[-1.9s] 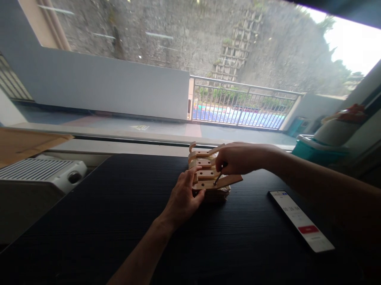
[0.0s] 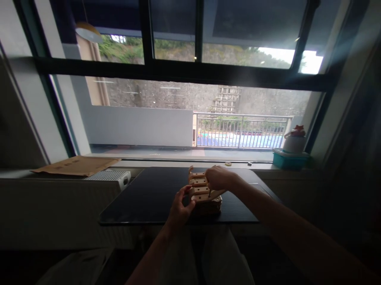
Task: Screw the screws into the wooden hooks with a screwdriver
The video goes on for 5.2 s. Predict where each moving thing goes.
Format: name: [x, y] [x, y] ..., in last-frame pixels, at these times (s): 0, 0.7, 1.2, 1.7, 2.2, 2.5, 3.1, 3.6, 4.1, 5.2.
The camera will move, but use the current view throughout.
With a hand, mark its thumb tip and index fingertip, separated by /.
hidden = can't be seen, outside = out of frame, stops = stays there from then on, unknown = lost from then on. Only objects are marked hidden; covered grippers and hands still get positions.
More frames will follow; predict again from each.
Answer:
left hand: [194, 198]/[193, 186] [208, 198]/[205, 204] stops
right hand: [209, 187]/[210, 183] [207, 185]/[207, 180] [210, 183]/[210, 179] [210, 181]/[210, 178] [209, 181]/[209, 177] stops

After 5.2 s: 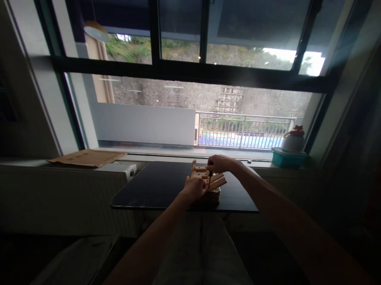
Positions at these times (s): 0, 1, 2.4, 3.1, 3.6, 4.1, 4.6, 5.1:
wooden block with wooden hooks: [207, 183] [208, 183] [207, 184] [208, 186] [207, 181] [210, 172] stops
small black-handled screwdriver: [210, 175] [211, 175] [209, 177] [211, 178] [220, 179] [225, 172] [231, 191] [232, 176]
left hand: [208, 187]/[204, 191] [208, 188]/[205, 191] [209, 188]/[206, 191] [202, 185]/[205, 180] [201, 189]/[199, 186] [205, 184]/[203, 182] [203, 193]/[208, 187] [204, 196]/[209, 190]
right hand: [207, 172]/[208, 170] [207, 172]/[208, 168] [207, 175]/[209, 174] [210, 169]/[209, 167] [221, 180]/[219, 181] [226, 175]/[224, 173] [234, 192]/[229, 190] [224, 178]/[224, 180]

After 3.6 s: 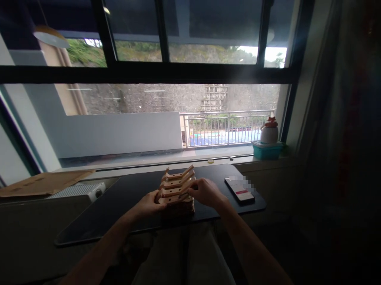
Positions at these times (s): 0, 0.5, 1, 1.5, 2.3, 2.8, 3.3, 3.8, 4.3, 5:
wooden block with wooden hooks: [177, 192] [183, 180] [183, 181] [182, 181] [183, 181] [178, 181] [180, 181] [179, 180] [176, 193] [174, 195]
small black-handled screwdriver: [189, 188] [197, 178] [203, 199] [204, 182] [209, 171] [194, 194] [201, 178] [197, 181] [191, 182] [175, 188]
left hand: [169, 204]/[168, 199] [177, 195]/[176, 192] [175, 206]/[180, 198] [176, 209]/[181, 201] [177, 210]/[184, 204] [176, 205]/[183, 198] [176, 207]/[183, 200] [175, 207]/[181, 200] [171, 204]/[174, 201] [171, 201]/[175, 200]
right hand: [189, 189]/[188, 190] [198, 182]/[197, 179] [206, 201]/[202, 198] [195, 185]/[197, 188] [198, 181]/[200, 183] [191, 193]/[192, 193] [194, 183]/[195, 185] [194, 184]/[194, 184] [189, 185]/[191, 187] [179, 188]/[180, 191]

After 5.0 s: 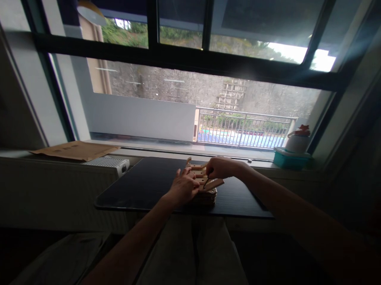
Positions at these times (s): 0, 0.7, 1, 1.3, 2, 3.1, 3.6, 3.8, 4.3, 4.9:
wooden block with wooden hooks: [202, 184] [203, 185] [202, 184] [202, 184] [202, 184] hidden hidden hidden [211, 182] [212, 182]
small black-handled screwdriver: [208, 177] [207, 179] [206, 178] [206, 179] [208, 179] [213, 167] [213, 168] [214, 172] [214, 174] [217, 175]
right hand: [211, 178]/[211, 181] [210, 177]/[209, 180] [210, 177]/[208, 181] [207, 179]/[208, 177] [207, 178]/[211, 177] [213, 167]/[213, 167] [214, 165]/[215, 167] [216, 170]/[216, 171] [209, 173]/[212, 170] [215, 173]/[216, 171]

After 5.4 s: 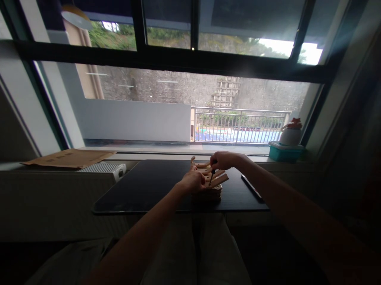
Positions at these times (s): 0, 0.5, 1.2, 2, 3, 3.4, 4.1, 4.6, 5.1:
right hand: [211, 171]/[212, 168] [211, 170]/[212, 168] [210, 169]/[211, 168] [216, 164]/[215, 165] [209, 162]/[209, 164] [211, 161]/[210, 163] [210, 160]/[211, 164] [214, 162]/[213, 164] [212, 164]/[210, 166]

